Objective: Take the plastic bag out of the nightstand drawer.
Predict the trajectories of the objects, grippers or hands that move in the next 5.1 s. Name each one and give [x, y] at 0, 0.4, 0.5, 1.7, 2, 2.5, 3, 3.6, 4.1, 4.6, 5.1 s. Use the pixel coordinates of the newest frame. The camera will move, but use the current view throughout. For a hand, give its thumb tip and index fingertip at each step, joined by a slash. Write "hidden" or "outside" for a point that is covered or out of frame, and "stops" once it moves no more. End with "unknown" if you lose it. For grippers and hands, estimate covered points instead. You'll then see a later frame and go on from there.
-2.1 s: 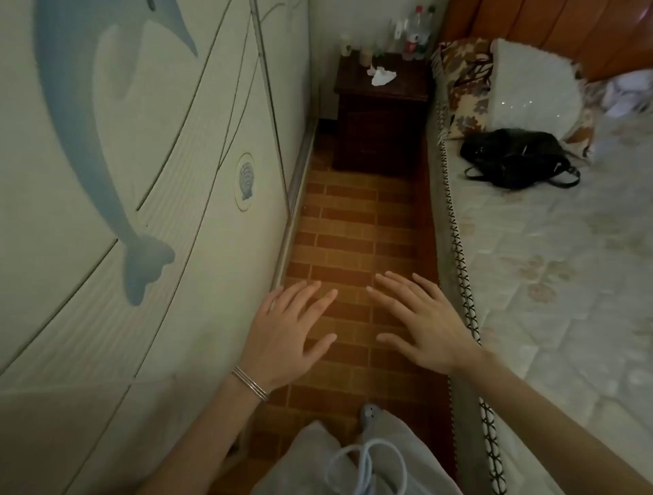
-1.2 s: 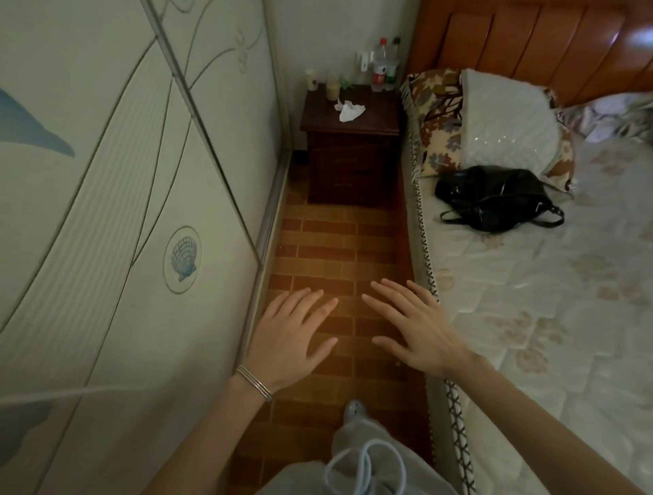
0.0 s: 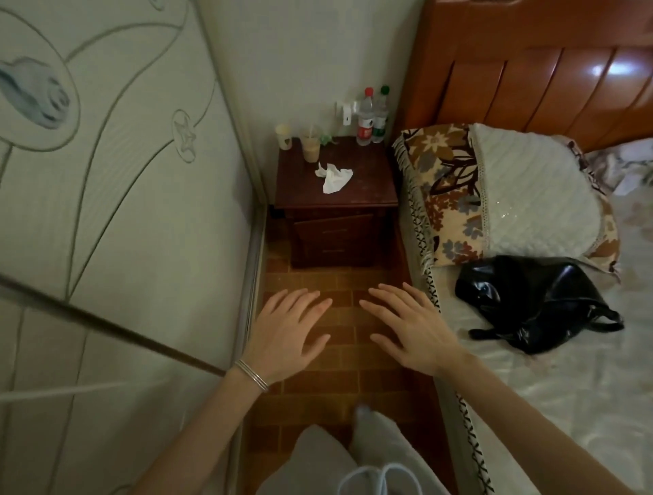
dark wooden lower drawer: [334, 252] [334, 252] [334, 252] [334, 252] [334, 252] [331, 251] [333, 258] [334, 269] stops
left hand: [329, 333]/[326, 303] [341, 250]/[338, 231] [343, 231]/[339, 213] [323, 267]/[323, 261] [323, 268]/[322, 262] [320, 269]/[319, 263] [319, 275]/[319, 267] [320, 286]/[320, 277] [321, 277]/[320, 271] stops
right hand: [372, 333]/[363, 299] [374, 250]/[366, 230] [372, 231]/[364, 213] [335, 268]/[334, 261] [335, 262]/[335, 255] [342, 247]/[337, 250] [343, 258]/[337, 260] [343, 282]/[337, 284] [334, 265]/[333, 256] [334, 273]/[330, 266] [337, 261]/[336, 255]

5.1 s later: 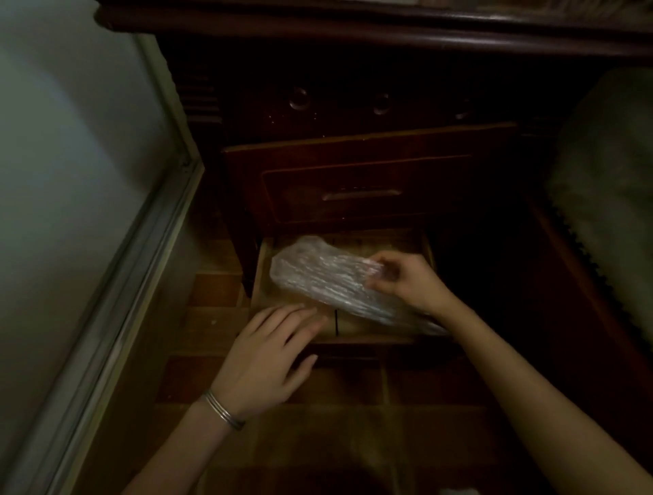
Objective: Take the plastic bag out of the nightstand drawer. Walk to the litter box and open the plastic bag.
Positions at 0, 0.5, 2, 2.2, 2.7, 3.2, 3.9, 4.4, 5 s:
dark wooden lower drawer: [349, 318] [349, 318] [346, 283] [345, 261] [346, 257] [371, 213] hidden hidden hidden
clear plastic bag: [342, 284] [431, 426] [393, 401] [394, 385] [394, 370] [471, 367] hidden hidden hidden
left hand: [316, 355]/[323, 319] [317, 442]/[328, 402] [361, 333]/[363, 298] [365, 295]/[361, 266] [362, 294]/[360, 260] [389, 287]/[387, 257] unknown
right hand: [365, 287]/[363, 269] [456, 433]/[444, 415] [409, 402]/[401, 385] [410, 384]/[402, 366] [410, 369]/[401, 351] [504, 355]/[484, 334] unknown

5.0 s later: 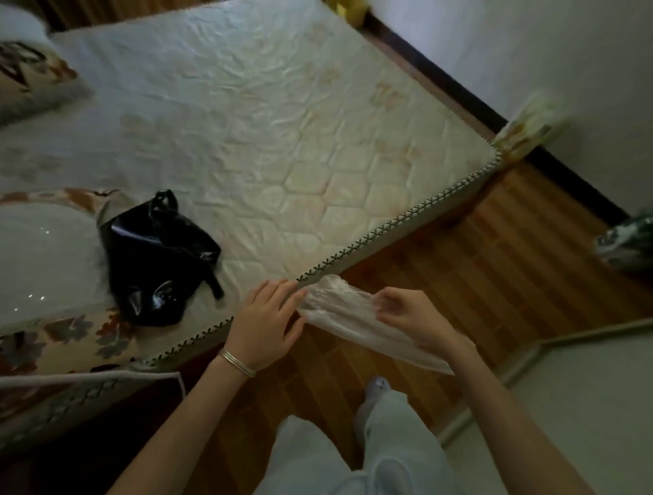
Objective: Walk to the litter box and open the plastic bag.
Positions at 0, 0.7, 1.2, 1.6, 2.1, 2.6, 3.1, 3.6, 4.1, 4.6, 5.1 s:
clear plastic bag: [362, 322] [551, 250] [589, 229] [623, 179] outside outside outside [634, 55] [616, 22] outside outside
left hand: [304, 316]/[302, 293] [509, 229]/[504, 213] [552, 198]/[549, 190] [591, 146]/[590, 141] [636, 126]/[635, 121] outside/[652, 98] [634, 52]/[631, 49] [613, 43]/[610, 38] [604, 17]/[592, 16] outside outside
right hand: [376, 315]/[369, 302] [564, 252]/[565, 239] [602, 238]/[608, 225] [639, 184]/[641, 173] outside outside outside [640, 52]/[636, 48] [619, 21]/[618, 15] outside outside

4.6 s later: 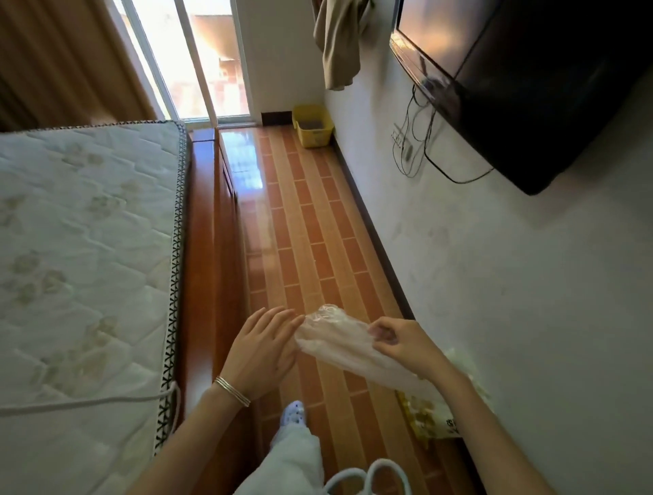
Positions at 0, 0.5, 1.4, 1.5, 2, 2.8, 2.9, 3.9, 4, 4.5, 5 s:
clear plastic bag: [354, 349] [314, 233] [295, 125] [288, 117] [261, 79] [273, 43] [272, 41] [261, 28] [263, 27] [270, 23] [269, 47]
left hand: [298, 349]/[300, 323] [269, 229]/[275, 214] [266, 112]/[268, 106] [259, 105]/[261, 100] [236, 65]/[241, 62] [249, 45]/[252, 35] [248, 43]/[252, 34] [237, 16]/[243, 10] [240, 14]/[246, 8] [256, 12]/[264, 8] [264, 31]/[271, 36]
right hand: [370, 344]/[364, 334] [324, 228]/[320, 220] [300, 118]/[297, 115] [292, 110]/[290, 107] [265, 72]/[263, 71] [276, 39]/[274, 37] [276, 37]/[274, 35] [265, 26]/[264, 22] [267, 27]/[266, 21] [274, 24]/[274, 19] [272, 46]/[275, 47]

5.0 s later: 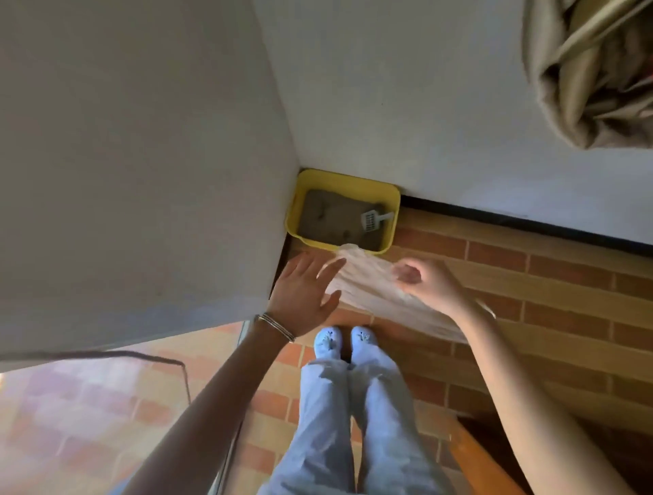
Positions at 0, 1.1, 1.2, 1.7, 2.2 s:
clear plastic bag: [386, 293] [347, 287] [345, 281] [342, 276] [342, 276]
left hand: [337, 292]/[339, 263] [333, 292]/[333, 281] [334, 291]/[335, 279] [339, 293]/[340, 281] [334, 290]/[342, 283]
right hand: [396, 284]/[392, 273] [350, 286]/[347, 282] [350, 280]/[348, 275] [357, 283]/[356, 273] [356, 277]/[351, 273]

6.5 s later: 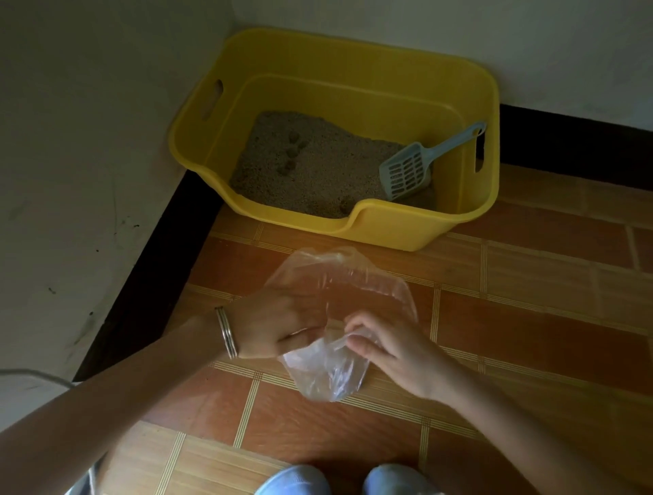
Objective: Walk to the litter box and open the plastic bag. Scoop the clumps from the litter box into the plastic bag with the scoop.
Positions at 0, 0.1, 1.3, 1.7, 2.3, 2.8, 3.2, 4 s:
clear plastic bag: [339, 322] [327, 337] [359, 395] [346, 327] [334, 294] [319, 285] stops
right hand: [347, 339]/[344, 338] [341, 352]/[345, 363] [369, 411]/[368, 394] [390, 374]/[387, 357] [360, 324]/[367, 306] [408, 246]/[392, 224] [413, 146]/[409, 110] [430, 155]/[419, 147]

